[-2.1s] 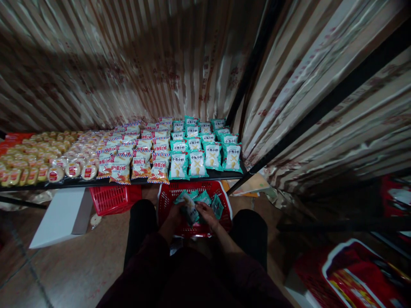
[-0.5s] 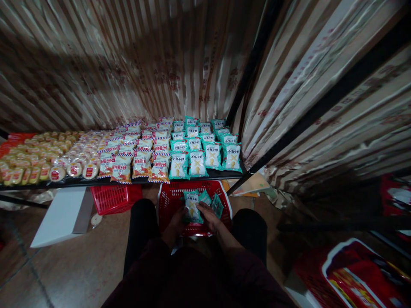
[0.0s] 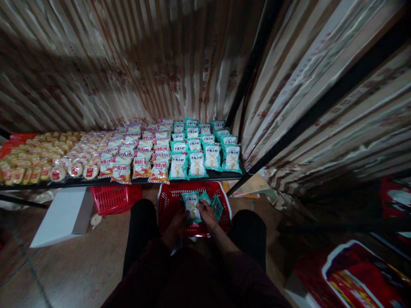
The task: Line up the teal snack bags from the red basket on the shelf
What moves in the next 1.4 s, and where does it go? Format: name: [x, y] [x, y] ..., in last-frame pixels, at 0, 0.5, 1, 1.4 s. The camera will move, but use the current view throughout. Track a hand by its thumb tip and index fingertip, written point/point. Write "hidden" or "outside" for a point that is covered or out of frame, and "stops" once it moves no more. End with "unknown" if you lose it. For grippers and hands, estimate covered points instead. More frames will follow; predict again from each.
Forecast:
right hand: [197, 204]/[198, 201] [196, 212]/[195, 203] stops

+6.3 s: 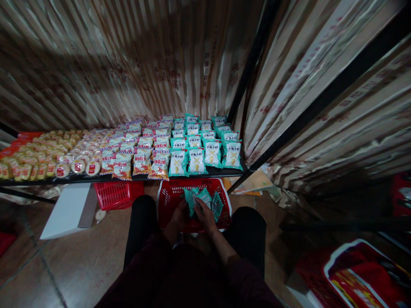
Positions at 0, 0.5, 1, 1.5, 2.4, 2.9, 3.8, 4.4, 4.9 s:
teal snack bag: [193, 202] [196, 200] [199, 202] [204, 201] [220, 185] [222, 166] [216, 159] stops
right hand: [195, 206]/[194, 199] [196, 206]/[196, 198] [203, 205]/[206, 195] [211, 204]/[210, 195] [224, 191]/[226, 182] [227, 170]/[230, 163] [218, 165]/[225, 157] [218, 161]/[223, 154] [219, 154]/[220, 149]

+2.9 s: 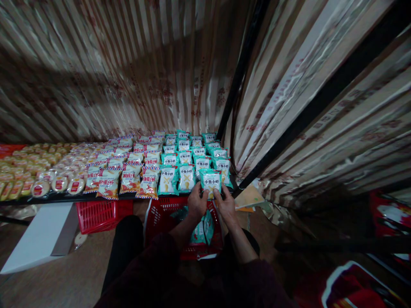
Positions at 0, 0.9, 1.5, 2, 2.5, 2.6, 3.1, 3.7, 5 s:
teal snack bag: [211, 184] [205, 177] [205, 176] [205, 175] [204, 172] stops
right hand: [215, 189]/[219, 181] [207, 183]/[214, 174] [208, 179]/[212, 170] [208, 171]/[209, 165] [208, 169]/[210, 164] [208, 168]/[210, 162] [207, 171]/[212, 161] [219, 167]/[222, 157] [219, 167]/[223, 157]

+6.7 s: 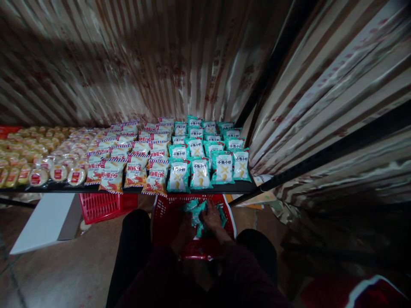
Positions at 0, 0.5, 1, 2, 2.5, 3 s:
teal snack bag: [199, 217] [196, 220] [199, 224] [196, 223] [189, 221] [194, 221]
right hand: [205, 213]/[205, 201] [193, 226]/[190, 220] [204, 215]/[202, 222] [204, 214]/[204, 221] [202, 220]/[201, 219] [194, 240]/[188, 228]

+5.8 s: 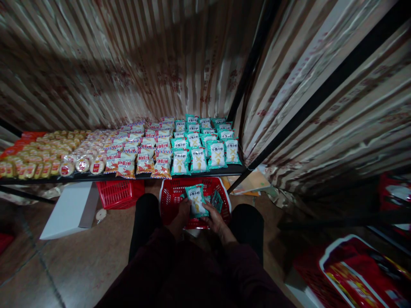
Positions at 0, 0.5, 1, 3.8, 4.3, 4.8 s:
teal snack bag: [196, 200] [197, 197] [194, 200] [201, 199] [211, 193] [227, 178]
right hand: [203, 205]/[201, 200] [202, 204]/[202, 195] [202, 204]/[200, 197] [206, 206]/[206, 198] [216, 202]/[217, 191] [232, 187]/[235, 177]

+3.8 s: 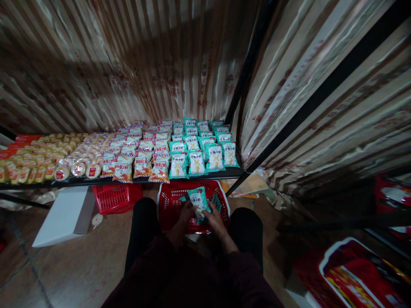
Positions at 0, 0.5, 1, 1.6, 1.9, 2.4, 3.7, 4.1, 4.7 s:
teal snack bag: [199, 203] [209, 197] [225, 181] [233, 162] [235, 160] [235, 158] stops
right hand: [204, 210]/[204, 201] [214, 206]/[215, 194] [230, 190]/[233, 180] [237, 175]/[243, 166] [234, 173]/[243, 164] [231, 173]/[243, 163] [232, 170]/[236, 156] stops

